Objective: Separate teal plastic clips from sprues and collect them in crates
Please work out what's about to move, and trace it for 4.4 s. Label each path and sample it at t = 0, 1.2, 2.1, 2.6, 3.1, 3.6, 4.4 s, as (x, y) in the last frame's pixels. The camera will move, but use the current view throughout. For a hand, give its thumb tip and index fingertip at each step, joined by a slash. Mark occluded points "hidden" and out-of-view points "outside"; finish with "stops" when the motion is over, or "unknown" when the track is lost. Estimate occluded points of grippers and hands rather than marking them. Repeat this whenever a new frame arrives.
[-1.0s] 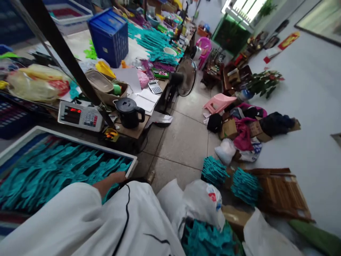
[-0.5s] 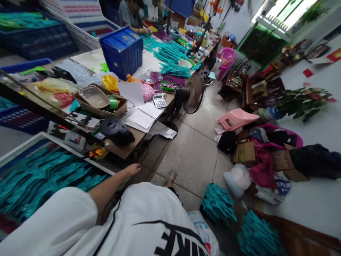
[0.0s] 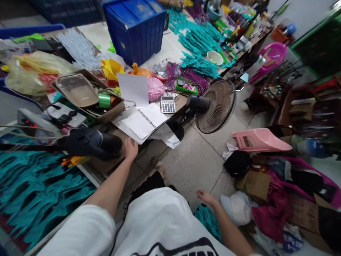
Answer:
left hand: (134, 143)/(130, 140) (136, 143)/(125, 141) (126, 135)/(115, 136) (125, 137)/(115, 138) stops

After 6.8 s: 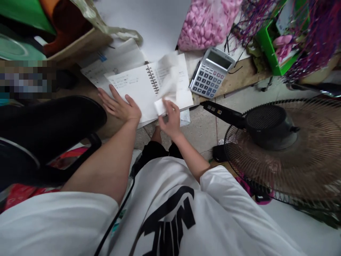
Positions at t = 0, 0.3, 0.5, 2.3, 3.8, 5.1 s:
black and white pen: (195, 73) (195, 73) (195, 73) hidden (152, 103) (156, 102)
left hand: (124, 91)/(108, 87) (122, 93)/(110, 86) (123, 94)/(113, 85) (154, 114)/(157, 106) (155, 115)/(158, 108) (155, 115)/(157, 109)
right hand: (159, 114)/(159, 103) (163, 123)/(158, 116) (175, 105)/(184, 94) unknown

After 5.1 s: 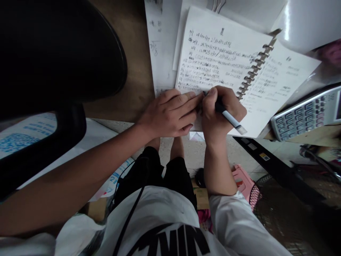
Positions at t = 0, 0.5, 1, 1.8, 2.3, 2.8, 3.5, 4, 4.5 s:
black and white pen: (225, 112) (225, 113) (226, 114) (228, 115) (228, 115) (254, 115) (255, 78) (235, 79) (235, 79)
left hand: (190, 122)/(197, 116) (190, 121)/(197, 116) (190, 120)/(195, 116) (187, 121)/(197, 118) (190, 118)/(195, 115) (188, 118)/(195, 115) (181, 110)/(189, 103) (166, 99)/(169, 97) (170, 98)/(166, 92)

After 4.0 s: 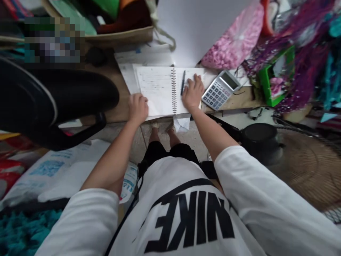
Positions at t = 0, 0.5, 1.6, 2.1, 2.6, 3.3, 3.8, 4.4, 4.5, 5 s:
silver desktop calculator: (221, 90) (221, 90) (221, 90) (221, 90) (227, 92) (195, 87) stops
black and white pen: (183, 82) (183, 82) (183, 82) (183, 82) (183, 82) (214, 101) (224, 86) stops
left hand: (147, 104)/(149, 103) (148, 103)/(146, 100) (143, 103)/(140, 100) (148, 103)/(146, 99) (149, 101)/(147, 99) (152, 102)/(149, 100) (151, 102)/(148, 100) (153, 97)/(147, 98) (152, 98)/(147, 100) (161, 104)/(152, 108)
right hand: (186, 87)/(186, 79) (184, 87)/(182, 78) (208, 89)/(207, 83) (240, 86)/(225, 89) (252, 90)/(237, 93) (219, 99)/(221, 95) (223, 88)/(228, 82) (220, 87)/(227, 83) (219, 87)/(228, 83) (219, 88)/(229, 85)

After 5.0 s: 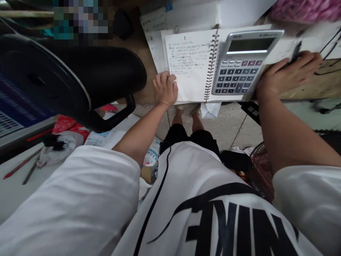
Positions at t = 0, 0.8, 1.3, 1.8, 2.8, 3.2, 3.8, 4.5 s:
left hand: (189, 87)/(179, 90) (177, 79)/(172, 77) (174, 80)/(172, 76) (173, 80)/(170, 75) (178, 81)/(174, 78) (176, 81)/(174, 78) stops
right hand: (280, 63)/(303, 56) (293, 58)/(310, 50) (210, 97)/(208, 92) (227, 89)/(221, 81) (220, 100)/(214, 92) unknown

